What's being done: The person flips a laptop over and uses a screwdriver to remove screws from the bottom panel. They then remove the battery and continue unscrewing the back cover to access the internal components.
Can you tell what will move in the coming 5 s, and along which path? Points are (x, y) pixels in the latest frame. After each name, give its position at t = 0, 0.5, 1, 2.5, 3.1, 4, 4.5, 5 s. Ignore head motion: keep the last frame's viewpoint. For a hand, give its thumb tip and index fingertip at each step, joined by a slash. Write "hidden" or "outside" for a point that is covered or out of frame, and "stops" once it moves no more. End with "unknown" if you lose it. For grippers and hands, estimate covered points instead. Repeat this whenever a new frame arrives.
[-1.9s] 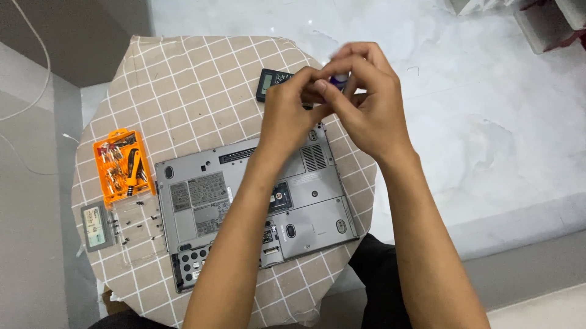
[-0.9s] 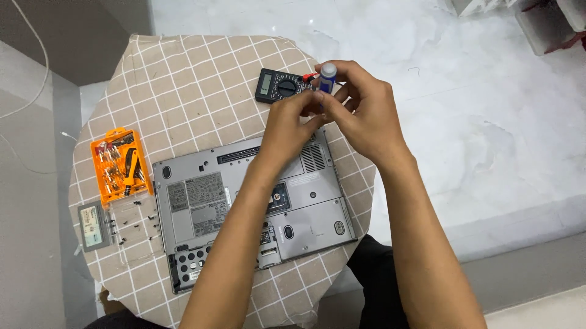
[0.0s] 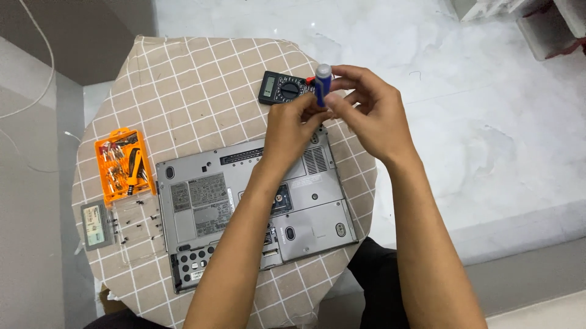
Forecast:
blue-handled screwdriver: (321, 90) (204, 83) (21, 177) (142, 165) (149, 169) (115, 158) (189, 168) (237, 195)
left hand: (330, 116)/(325, 111) (262, 117)/(252, 110) (84, 191)/(83, 188) (141, 200)/(157, 196) (170, 197)/(179, 186) (156, 182)/(160, 175) (165, 195)/(168, 187) (194, 211)/(205, 205)
right hand: (325, 100)/(332, 69) (287, 124)/(278, 120) (138, 220)/(129, 206) (327, 152)/(320, 149) (376, 150)/(370, 146) (351, 152)/(347, 146) (265, 194)/(260, 161) (239, 195)/(243, 178)

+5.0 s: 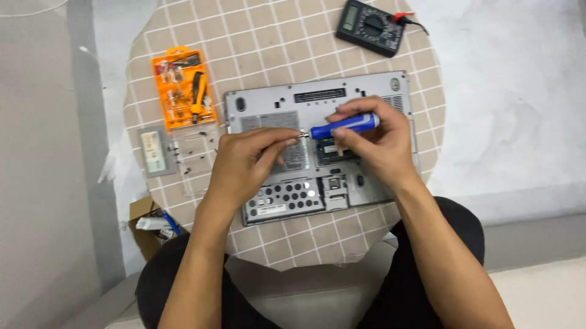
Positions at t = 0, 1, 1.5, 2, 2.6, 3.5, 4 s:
blue-handled screwdriver: (335, 129) (443, 132) (433, 138) (434, 138) (433, 138) (427, 137) (428, 136)
left hand: (288, 141)/(302, 135) (237, 135)/(224, 148) (253, 136)/(223, 150) (254, 135)/(229, 153) (256, 131)/(233, 150) (271, 145)/(216, 102) (273, 148)/(198, 111)
right hand: (336, 129)/(339, 112) (426, 133)/(414, 133) (419, 137)/(425, 160) (421, 135)/(424, 162) (422, 146)/(423, 156) (421, 148)/(421, 149) (421, 145)/(421, 151)

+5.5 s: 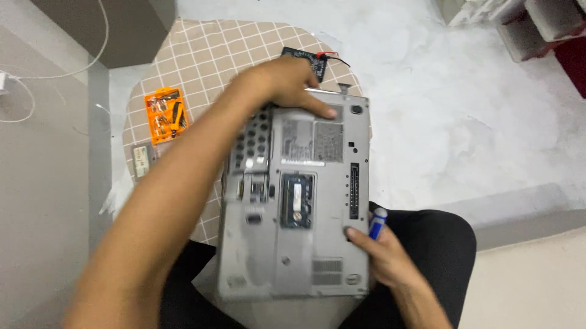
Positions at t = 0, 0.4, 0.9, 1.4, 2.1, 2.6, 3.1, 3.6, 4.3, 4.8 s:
blue-handled screwdriver: (376, 225) (362, 236) (320, 243) (393, 211) (391, 184) (391, 185) (393, 185) (393, 185) (390, 185) (426, 170)
gray laptop: (296, 194) (310, 185) (303, 185) (289, 169) (292, 159) (292, 158) (295, 157) (297, 157) (297, 157) (292, 159)
left hand: (335, 116)/(313, 111) (232, 218)/(219, 208) (241, 219)/(224, 208) (223, 181)/(213, 170) (233, 160)/(221, 152) (237, 154)/(218, 161) (236, 154)/(220, 157) (236, 155)/(220, 158) (229, 160)/(219, 165) (195, 151)/(196, 158)
right hand: (351, 234)/(343, 217) (339, 230)/(337, 214) (300, 233)/(307, 215) (398, 189)/(378, 190) (376, 178)/(371, 185) (375, 178)/(371, 184) (376, 176)/(375, 181) (375, 177)/(376, 181) (375, 179)/(374, 182) (426, 154)/(416, 163)

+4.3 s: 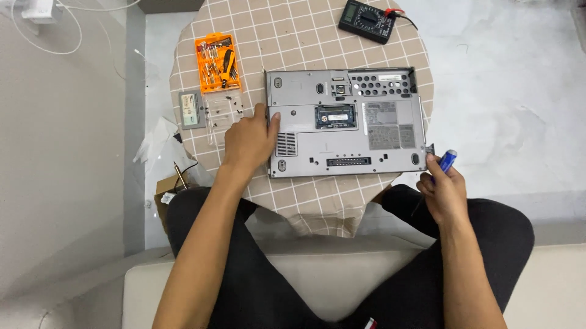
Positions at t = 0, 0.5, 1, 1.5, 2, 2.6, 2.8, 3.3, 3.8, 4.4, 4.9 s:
blue-handled screwdriver: (445, 164) (505, 149) (460, 144) (504, 160) (512, 122) (498, 143) (473, 198) (474, 219) (442, 201) (425, 207) (305, 238)
silver-gray optical drive: hidden hidden hidden (447, 127) (465, 67) (311, 75) (297, 102) (269, 89) (277, 18) (269, 19) (266, 42)
left hand: (280, 115)/(265, 120) (249, 100)/(247, 108) (342, 125)/(346, 109) (359, 128)/(354, 104) (369, 92)/(355, 71) (300, 83)/(289, 75) (285, 116)/(275, 107) (269, 118)/(252, 92) (259, 40)/(283, 14) (245, 53)/(272, 22) (255, 156)/(254, 144)
right hand: (429, 156)/(426, 159) (508, 132)/(493, 141) (439, 135)/(435, 148) (496, 146)/(492, 150) (504, 108)/(506, 116) (488, 128)/(476, 125) (479, 174)/(475, 181) (487, 209)/(467, 214) (442, 203)/(438, 194) (419, 220)/(418, 200) (308, 241)/(296, 244)

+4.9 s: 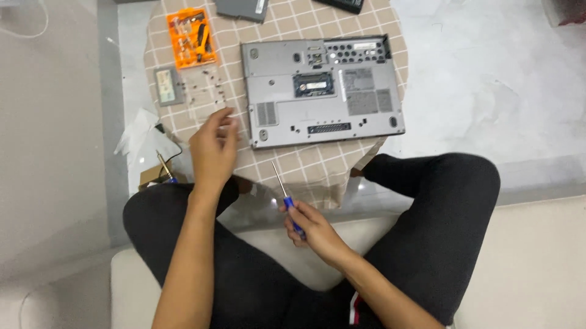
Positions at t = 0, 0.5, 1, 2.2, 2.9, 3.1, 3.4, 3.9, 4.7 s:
blue-handled screwdriver: (289, 204) (268, 192) (266, 192) (263, 192) stops
left hand: (233, 122)/(231, 110) (260, 125)/(248, 117) (258, 126)/(247, 118) (257, 129)/(246, 119) (250, 150)/(235, 154) (267, 179)/(261, 175) (261, 175)/(260, 171) (261, 173)/(261, 167) (262, 164)/(261, 162)
right hand: (292, 207)/(280, 211) (269, 195)/(261, 201) (267, 197)/(257, 203) (258, 192)/(250, 197) (249, 193)/(251, 197) (244, 194)/(247, 197) (253, 202)/(243, 204) (249, 215)/(257, 212) (252, 208)/(252, 207)

